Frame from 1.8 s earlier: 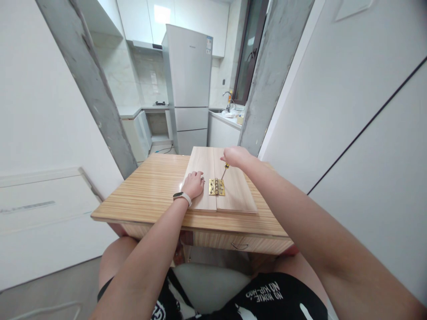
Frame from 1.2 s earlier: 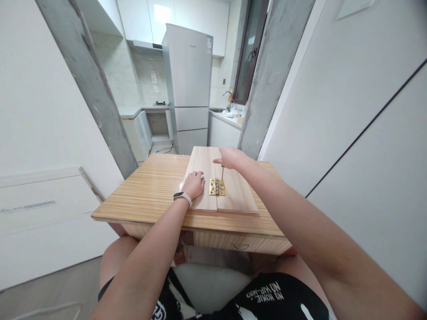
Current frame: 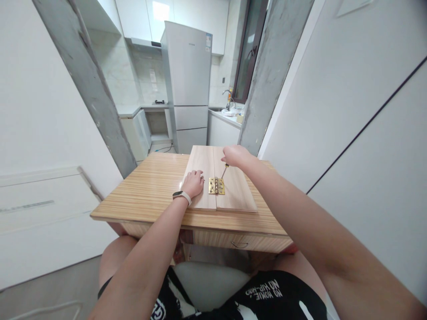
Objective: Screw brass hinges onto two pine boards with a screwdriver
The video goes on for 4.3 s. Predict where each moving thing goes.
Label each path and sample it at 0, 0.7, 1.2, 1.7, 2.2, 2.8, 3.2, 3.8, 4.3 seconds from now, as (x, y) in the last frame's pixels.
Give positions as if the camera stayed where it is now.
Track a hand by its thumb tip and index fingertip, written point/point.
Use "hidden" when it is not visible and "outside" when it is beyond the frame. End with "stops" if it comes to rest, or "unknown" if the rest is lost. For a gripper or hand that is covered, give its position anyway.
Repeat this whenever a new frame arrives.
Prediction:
right hand: (222, 160)/(226, 158) (218, 154)/(225, 154) (221, 162)/(224, 158) (224, 156)/(225, 154) (218, 155)/(226, 155) (226, 159)/(225, 153) (225, 156)/(224, 150) (218, 170)/(225, 172) (219, 178)/(223, 178)

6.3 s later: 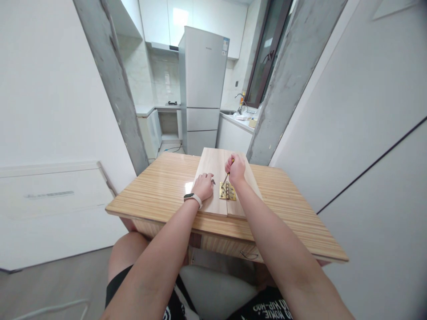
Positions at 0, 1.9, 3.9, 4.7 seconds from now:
right hand: (231, 154)/(233, 162) (223, 153)/(226, 160) (216, 150)/(223, 159) unknown

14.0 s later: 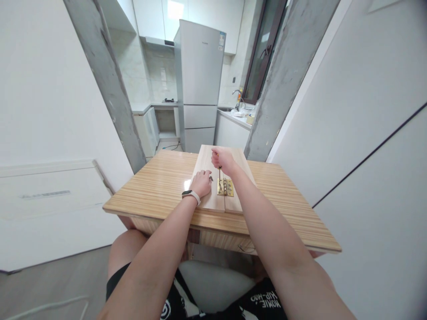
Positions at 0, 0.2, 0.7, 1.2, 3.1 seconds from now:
right hand: (212, 146)/(219, 156) (217, 141)/(219, 153) (217, 140)/(220, 154) (228, 143)/(225, 152) (214, 149)/(220, 156)

